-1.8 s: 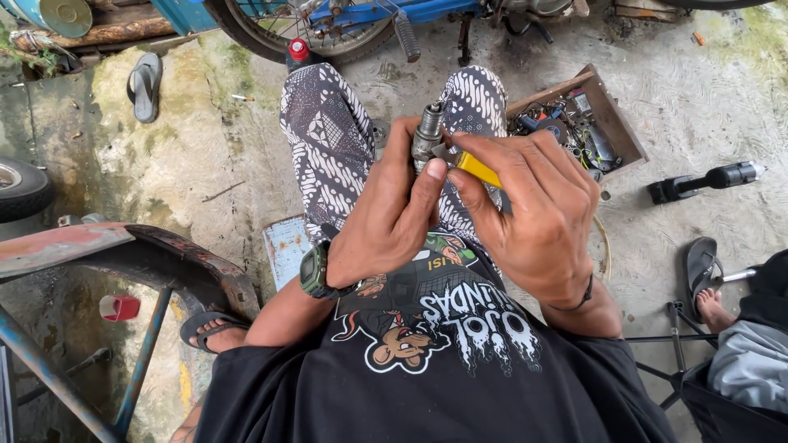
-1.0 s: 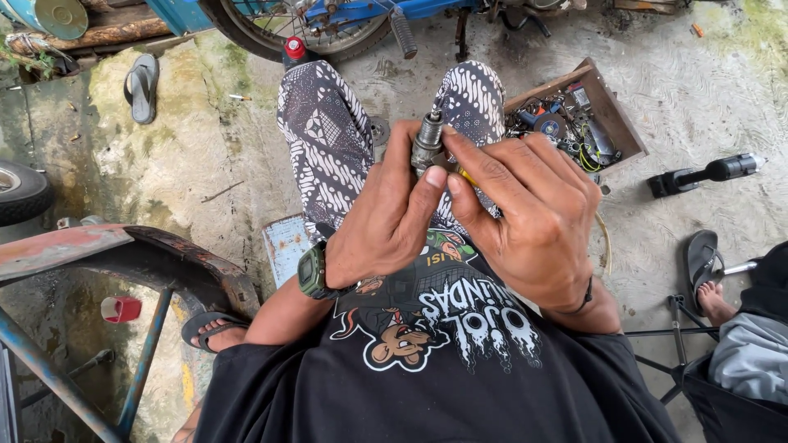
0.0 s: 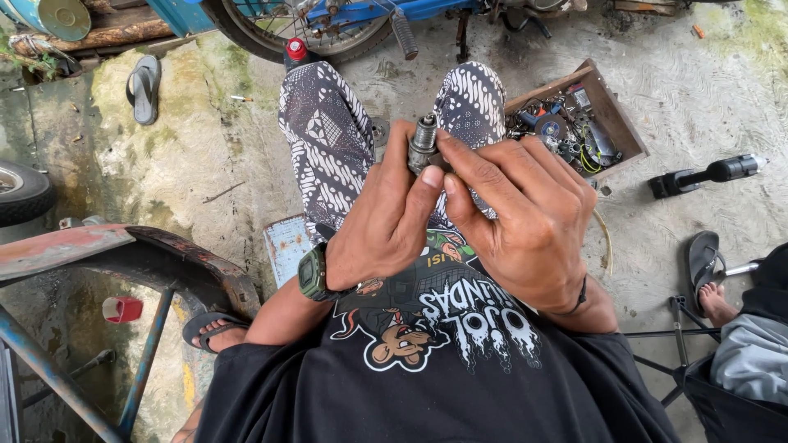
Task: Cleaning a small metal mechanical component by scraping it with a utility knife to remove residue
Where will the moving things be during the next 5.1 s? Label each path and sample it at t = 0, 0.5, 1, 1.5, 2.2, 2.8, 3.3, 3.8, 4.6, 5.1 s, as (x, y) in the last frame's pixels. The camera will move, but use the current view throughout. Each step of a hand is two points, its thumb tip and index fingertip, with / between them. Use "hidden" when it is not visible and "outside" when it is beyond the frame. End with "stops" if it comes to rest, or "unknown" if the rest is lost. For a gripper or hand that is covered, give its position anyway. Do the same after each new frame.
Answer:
left hand: (437, 165)/(433, 164) (437, 168)/(427, 170) (437, 166)/(428, 166) (431, 166)/(429, 155) (433, 165)/(429, 145) (431, 167)/(429, 148) (431, 165)/(427, 145) (434, 164)/(430, 149) (433, 167)/(430, 159) (437, 167)/(424, 163)

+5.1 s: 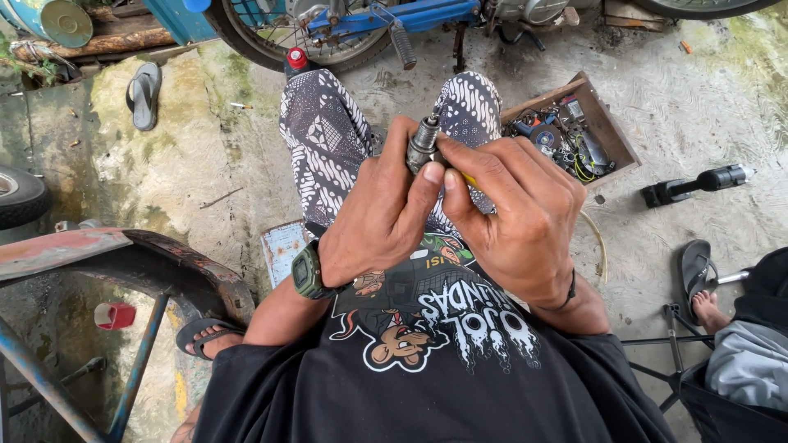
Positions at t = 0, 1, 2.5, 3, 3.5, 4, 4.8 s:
left hand: (440, 163)/(426, 161) (440, 160)/(436, 134) stops

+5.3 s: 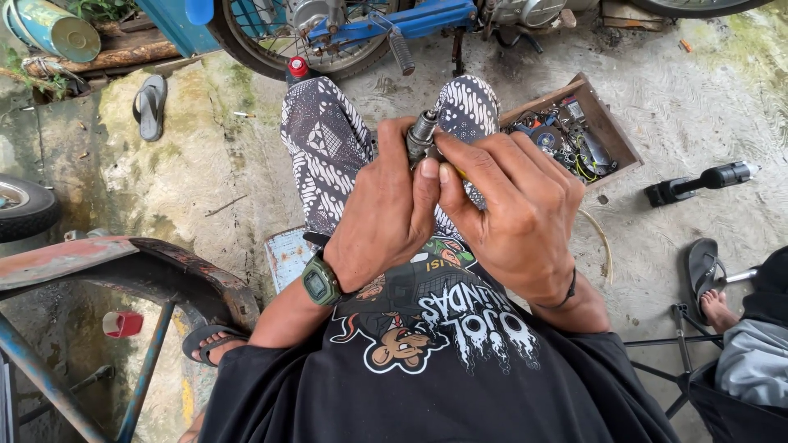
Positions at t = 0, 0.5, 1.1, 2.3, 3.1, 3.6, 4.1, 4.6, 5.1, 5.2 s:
metal spark plug: (421, 139) (423, 140) (420, 133) (417, 38) (401, 14) (414, 30) (451, 43) (443, 90) (453, 110) (453, 113)
yellow utility knife: (467, 177) (467, 178) (485, 164) (485, 52) (446, 24) (451, 44) (492, 61) (480, 108) (485, 130) (485, 132)
left hand: (434, 159)/(426, 133) (434, 161)/(429, 135) (425, 156)/(432, 142) (424, 60)/(435, 16) (400, 29)/(423, 1) (407, 44)/(436, 14) (443, 54)/(472, 23) (434, 112)/(454, 71) (442, 129)/(468, 88) (443, 129)/(470, 90)
right hand: (442, 158)/(438, 140) (446, 159)/(440, 140) (468, 157)/(449, 119) (463, 53)/(461, 25) (414, 33)/(426, 12) (422, 49)/(431, 31) (467, 64)/(469, 47) (450, 112)/(456, 101) (456, 134)/(465, 122) (458, 134)/(466, 121)

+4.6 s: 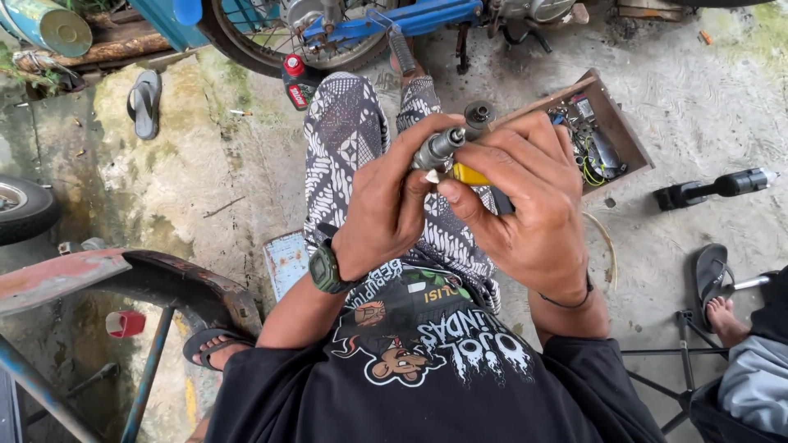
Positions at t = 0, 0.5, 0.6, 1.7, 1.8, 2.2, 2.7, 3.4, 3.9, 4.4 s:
metal spark plug: (436, 149) (448, 166) (447, 169) (449, 159) (448, 158) (440, 156) (446, 165) (443, 164) (437, 171) (444, 165)
yellow utility knife: (475, 175) (482, 191) (482, 193) (484, 179) (480, 180) (468, 182) (472, 185) (479, 182) (470, 191) (479, 190)
left hand: (425, 175)/(449, 125) (434, 191)/(465, 138) (435, 191)/(467, 140) (441, 180)/(464, 137) (438, 181)/(460, 135) (433, 172)/(442, 136) (439, 181)/(449, 143) (432, 185)/(458, 136) (432, 196)/(449, 149) (440, 189)/(458, 144)
right hand: (441, 183)/(450, 160) (449, 199)/(461, 177) (451, 198)/(461, 176) (458, 188)/(463, 164) (453, 189)/(456, 163) (441, 186)/(449, 166) (443, 193)/(454, 178) (453, 191)/(457, 167) (444, 199)/(445, 176) (451, 193)/(458, 171)

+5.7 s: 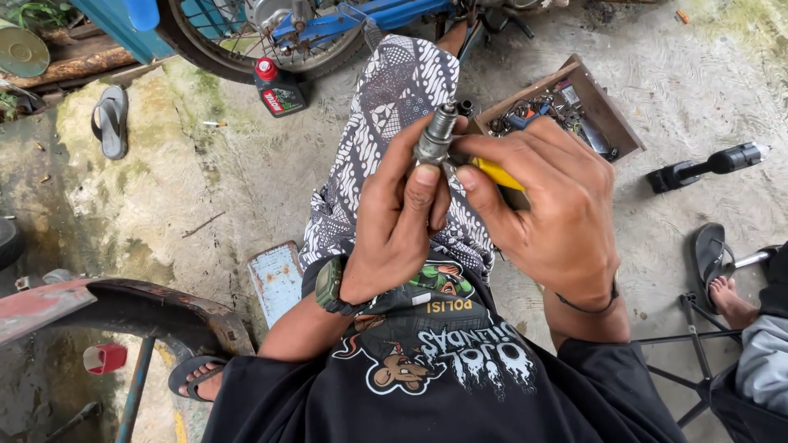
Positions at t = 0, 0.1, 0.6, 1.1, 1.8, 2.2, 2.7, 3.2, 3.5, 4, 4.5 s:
metal spark plug: (435, 138) (433, 140) (436, 143) (435, 141) (433, 137) (441, 153) (424, 141) (429, 141) (433, 147) (430, 147) (430, 141)
left hand: (431, 170)/(440, 119) (430, 173)/(445, 119) (433, 172)/(452, 128) (433, 172)/(440, 122) (435, 170)/(433, 118) (436, 182)/(461, 138) (420, 170)/(453, 123) (431, 171)/(445, 128) (434, 176)/(447, 128) (431, 177)/(441, 135) (423, 161)/(453, 137)
right hand: (461, 168)/(459, 144) (467, 171)/(470, 144) (458, 174)/(481, 163) (457, 166)/(486, 156) (456, 160)/(484, 155) (465, 150)/(486, 152) (467, 185)/(487, 146) (463, 174)/(476, 161) (461, 170)/(473, 161) (466, 174)/(486, 150) (475, 165)/(479, 149)

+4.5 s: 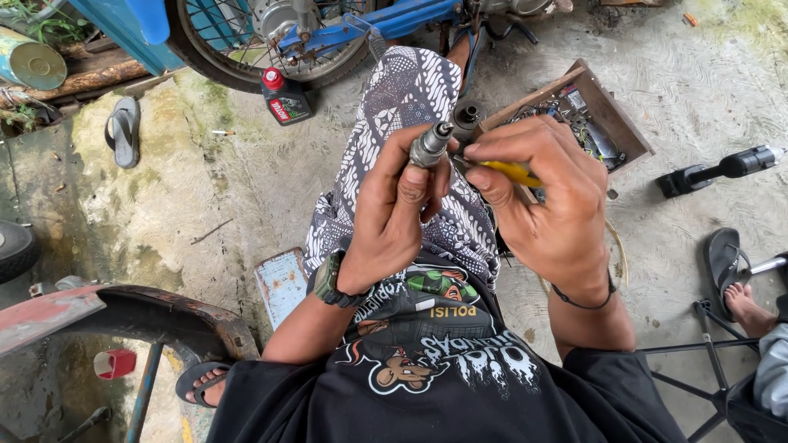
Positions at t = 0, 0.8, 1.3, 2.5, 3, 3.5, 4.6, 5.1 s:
yellow utility knife: (507, 171) (500, 173) (496, 171) (504, 177) (508, 179) (507, 164) (494, 175) (490, 176)
left hand: (421, 166)/(452, 143) (413, 165)/(440, 135) (417, 171)/(442, 138) (418, 172)/(448, 144) (422, 176)/(450, 142) (421, 171)/(452, 144) (424, 181)/(448, 154) (423, 184)/(440, 152)
right hand: (472, 170)/(477, 154) (462, 162)/(461, 152) (450, 162)/(472, 163) (455, 159)/(480, 169) (455, 166)/(482, 170) (465, 165)/(479, 150) (460, 173)/(475, 163) (456, 173)/(468, 162)

